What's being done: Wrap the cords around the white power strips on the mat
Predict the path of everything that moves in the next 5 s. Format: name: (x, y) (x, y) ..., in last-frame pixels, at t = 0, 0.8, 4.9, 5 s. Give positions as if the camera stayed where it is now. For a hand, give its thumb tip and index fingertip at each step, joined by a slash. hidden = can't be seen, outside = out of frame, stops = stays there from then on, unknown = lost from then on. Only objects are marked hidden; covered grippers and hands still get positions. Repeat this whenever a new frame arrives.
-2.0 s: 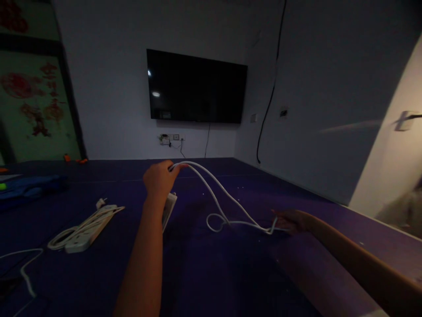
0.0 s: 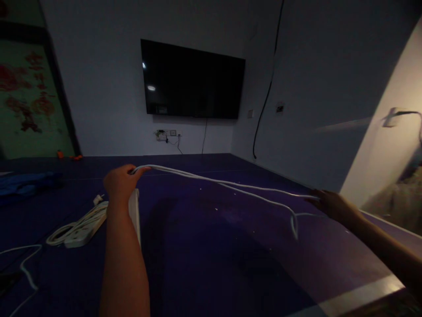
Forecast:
white power strip with blue sockets and cord: (135, 218) (139, 212) (141, 244) (141, 243)

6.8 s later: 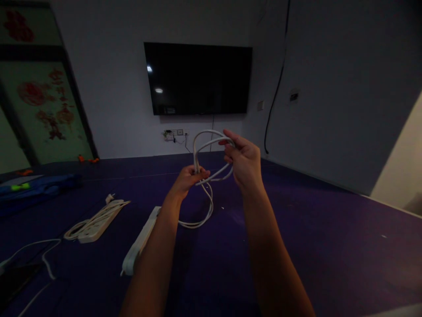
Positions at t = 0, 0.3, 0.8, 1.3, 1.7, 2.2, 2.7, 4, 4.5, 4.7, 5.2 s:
white power strip with blue sockets and cord: (140, 241) (144, 241) (144, 241) (130, 251) (131, 252) (129, 254) (136, 245) (137, 244) (138, 244) (139, 244) (133, 249)
left hand: (211, 171)/(206, 174) (219, 178)/(220, 177) (212, 167)/(210, 180) (164, 149)/(172, 152) (159, 149)/(169, 146) (167, 149)/(168, 151) (188, 161)/(189, 164) (211, 182)/(214, 183) (176, 152)/(201, 172) (199, 157)/(204, 174) (181, 157)/(185, 154)
right hand: (224, 145)/(222, 130) (243, 142)/(242, 125) (260, 140)/(262, 123) (225, 166)/(219, 155) (200, 185)/(196, 185) (181, 188)/(185, 188) (187, 171)/(189, 176) (195, 181)/(193, 192) (179, 176)/(185, 186) (192, 170)/(196, 179) (206, 162)/(216, 148)

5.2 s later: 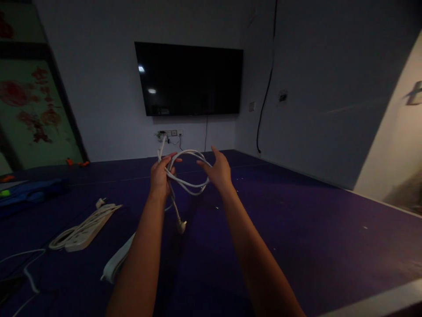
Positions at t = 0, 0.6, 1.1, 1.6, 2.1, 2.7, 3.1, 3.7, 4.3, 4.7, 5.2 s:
white power strip with blue sockets and cord: (123, 254) (127, 252) (130, 249) (127, 251) (127, 255) (131, 257) (125, 266) (158, 230) (125, 268) (166, 233) (172, 238)
left hand: (172, 158)/(177, 155) (164, 152)/(174, 149) (181, 149)/(194, 154) (201, 166)/(196, 184) (192, 163)/(180, 175) (186, 162)/(180, 166) (176, 161)/(177, 155) (197, 189)/(192, 151) (195, 181)/(189, 177) (196, 182)/(196, 179) (193, 167)/(195, 174)
right hand: (199, 163)/(208, 149) (200, 162)/(201, 162) (196, 168)/(191, 161) (197, 170)/(197, 146) (185, 180)/(186, 168) (189, 178)/(193, 184) (189, 166)/(184, 163) (188, 166)/(177, 164) (202, 155)/(193, 155) (219, 145)/(210, 144) (202, 145)/(202, 133)

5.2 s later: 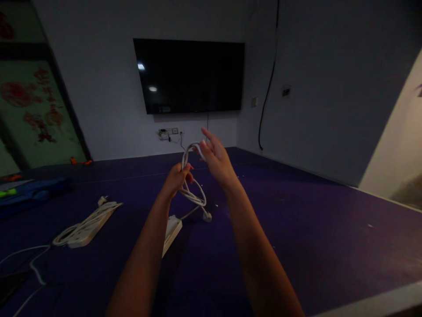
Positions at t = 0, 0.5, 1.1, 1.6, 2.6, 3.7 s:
white power strip with blue sockets and cord: (169, 236) (162, 242) (164, 243) (189, 233) (209, 230) (225, 207)
left hand: (191, 164)/(193, 171) (146, 162)/(149, 167) (124, 168)/(128, 170) (137, 169)/(141, 170) (184, 175)/(182, 139) (193, 180)/(193, 179)
right hand: (198, 142)/(199, 130) (176, 200)/(185, 176) (171, 190)/(178, 194) (186, 170)/(185, 165) (199, 151)/(190, 145) (224, 135)/(228, 139)

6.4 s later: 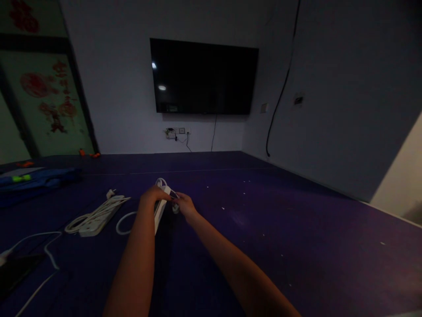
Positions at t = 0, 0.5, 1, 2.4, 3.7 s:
white power strip with blue sockets and cord: (159, 211) (138, 218) hidden (133, 213) (133, 213)
left hand: (170, 199)/(165, 191) (151, 200)/(138, 194) unknown
right hand: (171, 199)/(170, 196) (157, 217)/(151, 214) (165, 210)/(159, 210) (204, 213)/(202, 216) (204, 213)/(201, 216)

